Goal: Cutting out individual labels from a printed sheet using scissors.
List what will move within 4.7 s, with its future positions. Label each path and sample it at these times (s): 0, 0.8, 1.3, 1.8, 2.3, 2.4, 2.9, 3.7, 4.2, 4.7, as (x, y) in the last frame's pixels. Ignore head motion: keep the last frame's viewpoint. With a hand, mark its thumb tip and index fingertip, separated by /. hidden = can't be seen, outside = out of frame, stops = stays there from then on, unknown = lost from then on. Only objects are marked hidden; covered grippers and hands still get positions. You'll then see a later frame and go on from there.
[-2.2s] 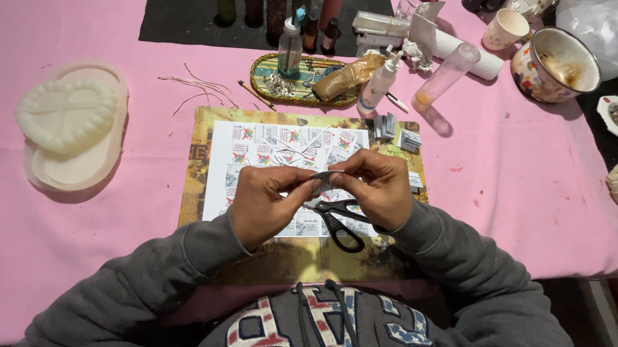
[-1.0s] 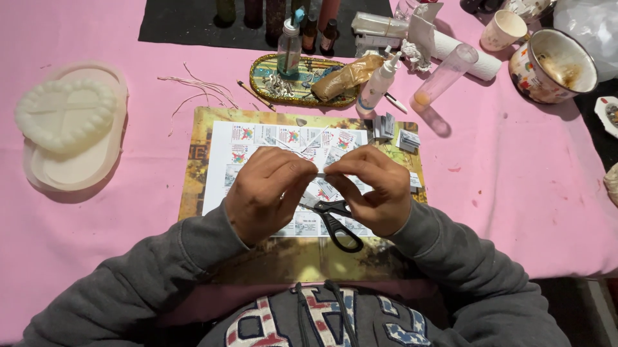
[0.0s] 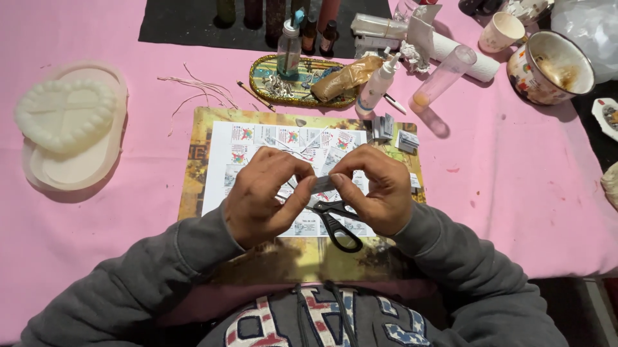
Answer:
folded gray printed label: (407, 142) (407, 142) (407, 142) (413, 134) (357, 177) (356, 177) (409, 141) (402, 141) stops
folded gray printed label: (414, 180) (414, 180) (414, 180) (414, 180) (414, 180) (414, 180) (414, 180) (408, 181) (386, 188) (374, 173)
left hand: (310, 184)/(307, 180) (315, 181)/(308, 171) (316, 190)/(300, 192) (331, 204)/(314, 205) (323, 189)/(313, 183) (323, 189)/(315, 183) (323, 189)/(314, 183) (324, 191)/(316, 184) (326, 196)/(320, 180) (326, 200)/(327, 179)
right hand: (337, 180)/(337, 175) (346, 166)/(342, 164) (408, 158)/(416, 136) (415, 138)/(419, 130) (368, 172)/(376, 168) (368, 178)/(378, 168) (414, 137)/(417, 133) (411, 192)/(411, 174) (392, 204)/(388, 194) (375, 191)/(375, 183)

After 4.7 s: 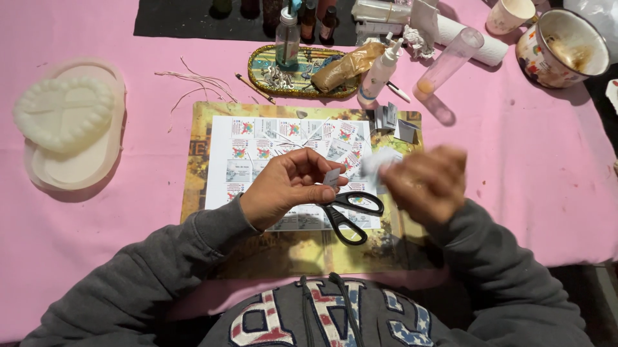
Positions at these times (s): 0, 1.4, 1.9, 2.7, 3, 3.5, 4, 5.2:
folded gray printed label: (378, 166) (417, 159) stops
folded gray printed label: hidden (405, 186) (354, 177) (339, 174) (347, 167) (333, 178) (333, 180) (342, 188)
left hand: (328, 194)/(329, 172) (331, 191)/(330, 173) (326, 184)/(322, 167) (321, 174)/(324, 170) (324, 177)/(334, 167) (319, 171)/(328, 161) (324, 182)/(334, 184) (338, 202)/(333, 195)
right hand: (378, 183)/(378, 176) (413, 192)/(402, 178) (363, 189)/(355, 182) (353, 184)/(356, 169) (353, 175)/(349, 165) (352, 185)/(343, 177) (341, 188)/(340, 174) (351, 181)/(349, 172)

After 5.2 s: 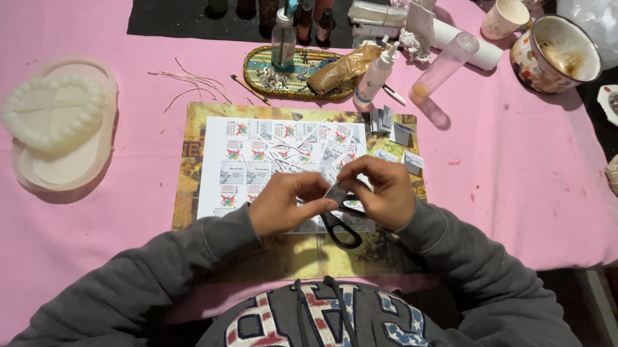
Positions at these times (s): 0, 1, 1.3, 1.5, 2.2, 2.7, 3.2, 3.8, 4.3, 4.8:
black-handled scissors: (331, 217) (331, 217) (331, 217) (331, 217) (331, 217) (331, 217) (331, 217) (319, 207) (321, 204) (325, 210)
folded gray printed label: (337, 192) (429, 148) (421, 138) (416, 140) stops
gray label with colorful flower print: hidden (337, 175) (337, 175) (337, 175) (337, 175) (330, 177) (323, 153) (294, 160) (298, 167) (289, 165)
left hand: (333, 206)/(328, 199) (335, 213)/(316, 209) (334, 211)/(317, 208) (331, 210)/(316, 207) (309, 200)/(313, 176) (310, 189)/(302, 185) (321, 180)/(308, 145) (296, 154)/(291, 146) (297, 159)/(305, 151) (296, 158)/(299, 141)
right hand: (346, 184)/(344, 176) (429, 135)/(427, 136) (421, 126)/(421, 127) (417, 130)/(419, 131) (343, 190)/(335, 153) (350, 179)/(334, 163) (338, 158)/(347, 151) (329, 226)/(326, 207) (347, 222)/(334, 192) (344, 221)/(333, 199)

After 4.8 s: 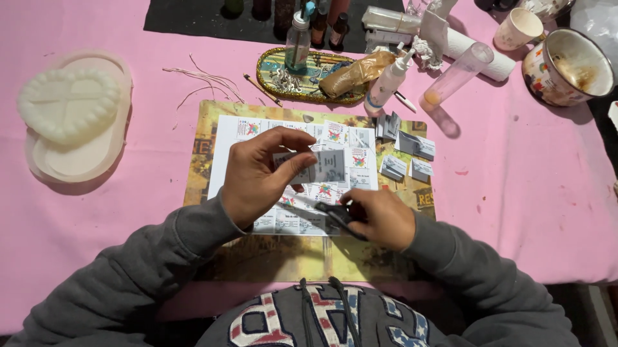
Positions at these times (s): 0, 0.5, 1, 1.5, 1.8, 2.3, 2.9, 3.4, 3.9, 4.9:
black-handled scissors: (335, 213) (355, 190) stops
gray label with colorful flower print: (311, 167) (311, 153) (323, 162) (322, 163) (322, 164) (322, 164) (321, 164) (320, 163) (320, 164) (317, 159)
right hand: (352, 225)/(341, 202) (368, 230)/(333, 196) (358, 235)/(333, 201) (357, 232)/(332, 201) (358, 232)/(332, 201) (358, 232)/(332, 199) (357, 231)/(332, 200) (357, 230)/(331, 199) (357, 230)/(331, 200) (351, 229)/(335, 202)

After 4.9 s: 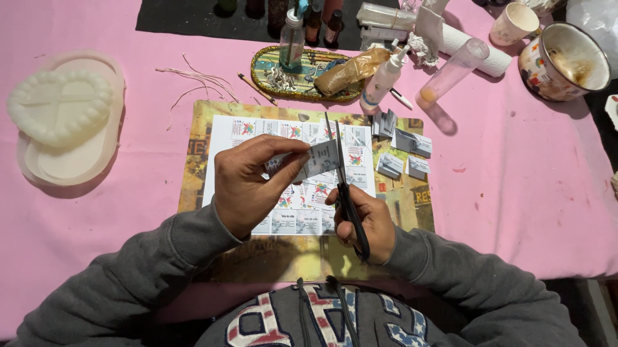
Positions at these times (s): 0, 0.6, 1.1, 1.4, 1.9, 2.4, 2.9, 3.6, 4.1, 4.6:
black-handled scissors: (345, 191) (345, 189) (349, 187) (347, 189) (356, 188) (355, 186) (347, 187) (332, 208) stops
gray label with colorful flower print: (304, 162) (304, 161) (303, 160) (307, 158) (337, 189) (336, 191) (316, 161) (325, 187) (329, 174) (331, 173)
left hand: (303, 159)/(306, 145) (303, 159)/(306, 146) (302, 158)/(302, 141) (297, 152)/(298, 149) (325, 190)/(322, 195) (326, 191)/(323, 197) (303, 163)/(298, 163) (318, 180)/(322, 175) (317, 177)/(318, 154) (319, 180)/(320, 174)
right hand: (346, 230)/(330, 202) (339, 226)/(332, 207) (339, 218)/(335, 207) (347, 225)/(326, 198) (351, 219)/(329, 178) (351, 216)/(329, 187) (331, 199)/(353, 169) (326, 191)/(330, 162) (337, 178)/(339, 154) (340, 174)/(342, 154)

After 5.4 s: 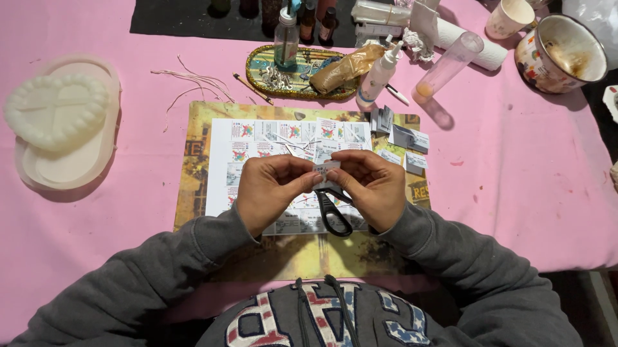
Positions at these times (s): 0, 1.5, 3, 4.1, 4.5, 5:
gray label with colorful flower print: (326, 174) (327, 176) (325, 176) (329, 184) (324, 185) (315, 182)
left hand: (315, 177)/(316, 171) (316, 179)/(318, 174) (314, 180)/(312, 176) (311, 181)/(307, 172) (318, 192)/(317, 188) (301, 176)/(298, 177)
right hand: (334, 175)/(334, 157) (336, 176)/(342, 162) (337, 177)/(340, 176) (342, 172)/(344, 172) (332, 189)/(333, 184) (349, 166)/(349, 164)

